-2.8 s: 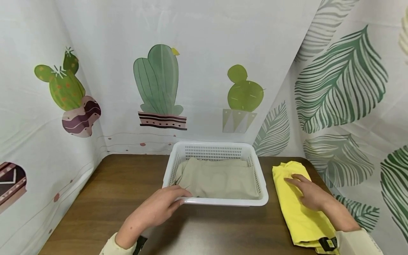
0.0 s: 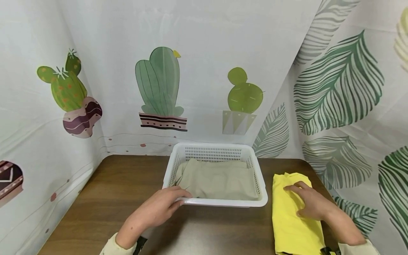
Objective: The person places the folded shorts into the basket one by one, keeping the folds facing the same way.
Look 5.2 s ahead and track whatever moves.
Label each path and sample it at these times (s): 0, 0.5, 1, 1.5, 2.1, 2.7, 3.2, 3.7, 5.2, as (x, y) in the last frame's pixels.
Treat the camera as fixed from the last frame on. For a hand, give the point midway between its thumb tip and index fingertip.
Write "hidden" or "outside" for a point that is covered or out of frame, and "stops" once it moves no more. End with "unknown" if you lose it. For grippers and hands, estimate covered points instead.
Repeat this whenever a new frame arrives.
folded yellow shorts: (296, 214) (295, 215) (292, 217) (289, 219) (286, 220) (282, 224) (278, 227) (275, 229) (266, 232)
right hand: (294, 203) (293, 205) (292, 207) (290, 209) (288, 213) (285, 217) (282, 220) (280, 220) (272, 230)

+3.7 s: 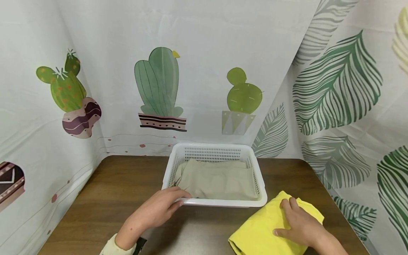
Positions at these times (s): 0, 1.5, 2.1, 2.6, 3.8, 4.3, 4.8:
folded yellow shorts: (275, 229) (265, 232) (262, 234) (259, 236) (248, 237) (244, 238) (239, 239)
right hand: (279, 220) (272, 230) (267, 232) (262, 233) (252, 236) (247, 236) (243, 238)

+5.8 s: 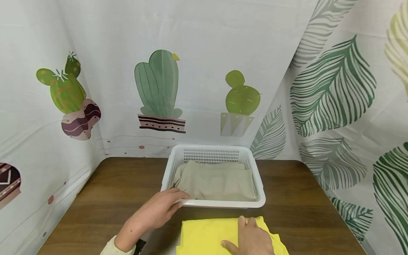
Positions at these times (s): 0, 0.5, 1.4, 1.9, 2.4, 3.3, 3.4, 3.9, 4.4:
folded yellow shorts: (230, 239) (226, 239) (222, 239) (221, 239) stops
right hand: (235, 239) (232, 239) (226, 238) (227, 236) (231, 235) (239, 235) (240, 235) (247, 231) (250, 230)

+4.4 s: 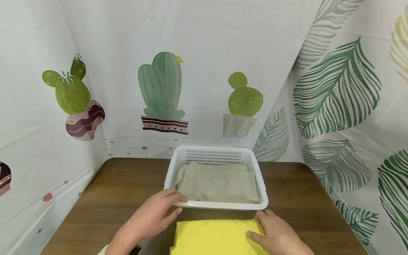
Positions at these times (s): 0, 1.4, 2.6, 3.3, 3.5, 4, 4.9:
left hand: (184, 209) (187, 226) (183, 226) (180, 228) (180, 230) (181, 233) (181, 240)

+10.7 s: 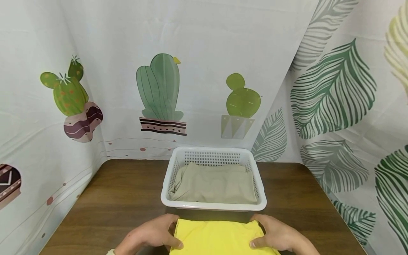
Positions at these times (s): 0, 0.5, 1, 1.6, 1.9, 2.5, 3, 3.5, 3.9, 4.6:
folded yellow shorts: (219, 239) (219, 240) (219, 240) (219, 241) (219, 240) (219, 240) (219, 239) (219, 237) (219, 234) (219, 230)
left hand: (179, 242) (179, 240) (180, 239) (179, 241) (180, 242) (180, 241) (181, 241) (181, 237) (184, 229) (181, 224)
right hand: (253, 238) (252, 238) (253, 239) (255, 240) (256, 240) (257, 241) (257, 238) (257, 237) (257, 235) (255, 227)

